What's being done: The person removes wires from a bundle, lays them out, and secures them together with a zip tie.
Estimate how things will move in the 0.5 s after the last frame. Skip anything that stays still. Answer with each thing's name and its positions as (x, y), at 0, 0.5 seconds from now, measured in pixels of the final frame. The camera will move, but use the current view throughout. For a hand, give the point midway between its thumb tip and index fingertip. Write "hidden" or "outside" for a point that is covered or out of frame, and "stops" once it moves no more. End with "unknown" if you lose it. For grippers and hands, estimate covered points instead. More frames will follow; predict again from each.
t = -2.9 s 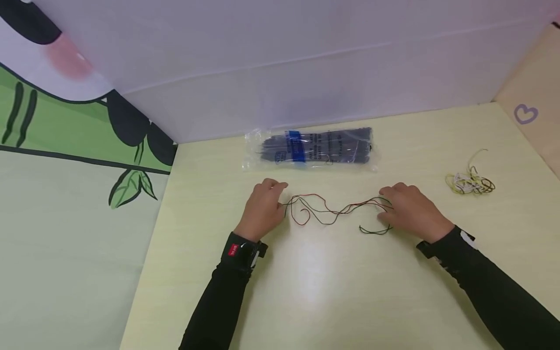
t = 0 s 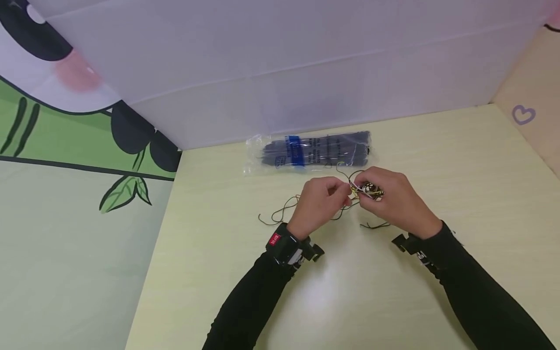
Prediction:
tangled wire bundle: (368, 190) (378, 180)
left hand: (341, 191) (321, 179)

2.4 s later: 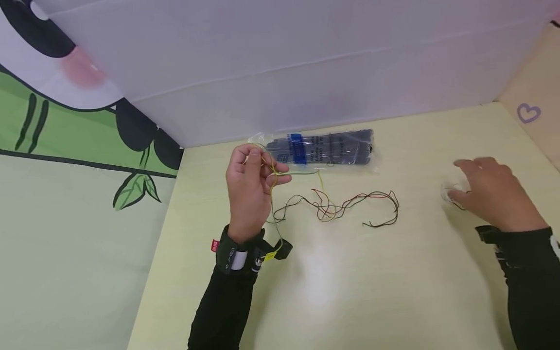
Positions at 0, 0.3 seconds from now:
tangled wire bundle: (453, 193) (466, 175)

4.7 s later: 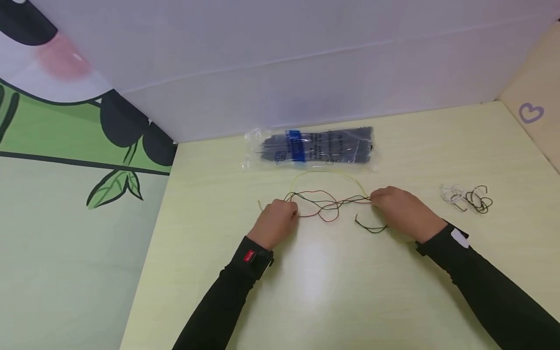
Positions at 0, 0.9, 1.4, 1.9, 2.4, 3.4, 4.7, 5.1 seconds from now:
red wire: (328, 206) (311, 203) (306, 197) (310, 201) (324, 211) (315, 198) (324, 186) (324, 188)
yellow wire: (330, 172) (323, 180) (322, 183) (327, 175) (330, 175) (330, 175) (335, 181) (335, 182)
black wire: (333, 208) (323, 211) (323, 207) (320, 211) (321, 214) (334, 211) (334, 218) (334, 220)
left hand: (285, 216) (250, 206) (241, 190) (247, 202) (277, 216) (267, 206) (277, 205) (277, 206)
right hand: (369, 205) (378, 207) (377, 207) (378, 207) (362, 207) (378, 210) (371, 202) (351, 213)

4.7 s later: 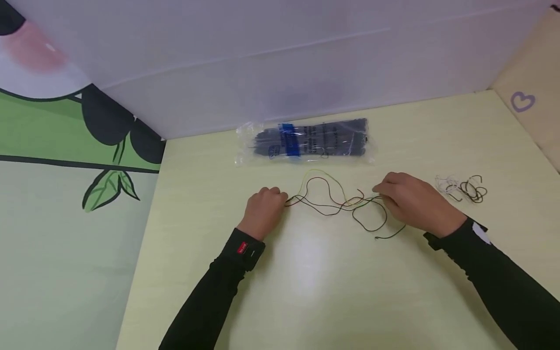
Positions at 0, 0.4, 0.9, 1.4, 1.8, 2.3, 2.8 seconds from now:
red wire: (320, 181) (320, 183) (318, 181) (322, 193) (318, 183) (322, 191) hidden
tangled wire bundle: (463, 189) (463, 189) (463, 189) (463, 189) (463, 189) (448, 179) hidden
yellow wire: (331, 176) (331, 177) (331, 175) (332, 179) (334, 193) (334, 195) hidden
left hand: (272, 202) (272, 203) (272, 202) (264, 203) (264, 203) (296, 191) unknown
right hand: (368, 197) (348, 208) (355, 209) (365, 207) (428, 179) (424, 179) unknown

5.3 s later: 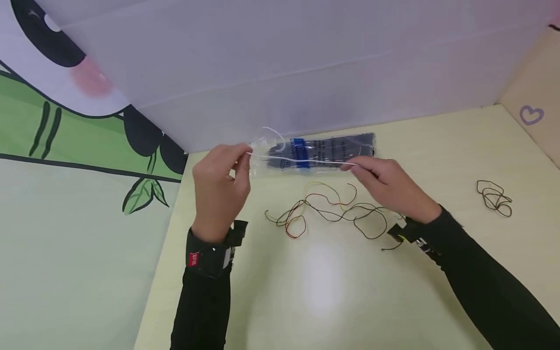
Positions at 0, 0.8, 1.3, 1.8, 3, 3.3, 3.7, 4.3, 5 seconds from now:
white wire: (297, 160) (336, 191) (339, 196) (346, 193) stops
dark brown wire: (494, 198) (494, 198) (494, 198) hidden (371, 199) (362, 196) (349, 192) (324, 188) (339, 190)
left hand: (246, 155) (267, 199) (276, 210) (271, 201) (340, 189) (313, 194) (297, 187) (246, 184) (264, 206)
right hand: (337, 171) (388, 185) (383, 196) (438, 171) (351, 205) (360, 209) (364, 202) (388, 200) (395, 193)

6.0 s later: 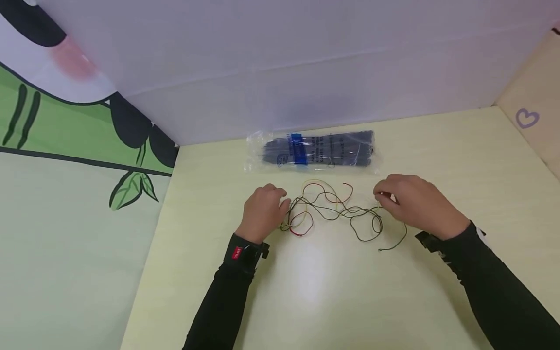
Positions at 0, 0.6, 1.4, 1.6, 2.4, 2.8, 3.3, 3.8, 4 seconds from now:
black zip tie: hidden (374, 156) (383, 168) (383, 180) (303, 204) (321, 223) (327, 236) (334, 255) (336, 258)
left hand: (277, 199) (271, 205) (278, 202) (291, 201) (303, 204) (315, 218) (314, 220) (325, 238) (328, 242)
right hand: (373, 196) (361, 162) (395, 179) (392, 197) (347, 256) (327, 246) (339, 270) (342, 286) (343, 290)

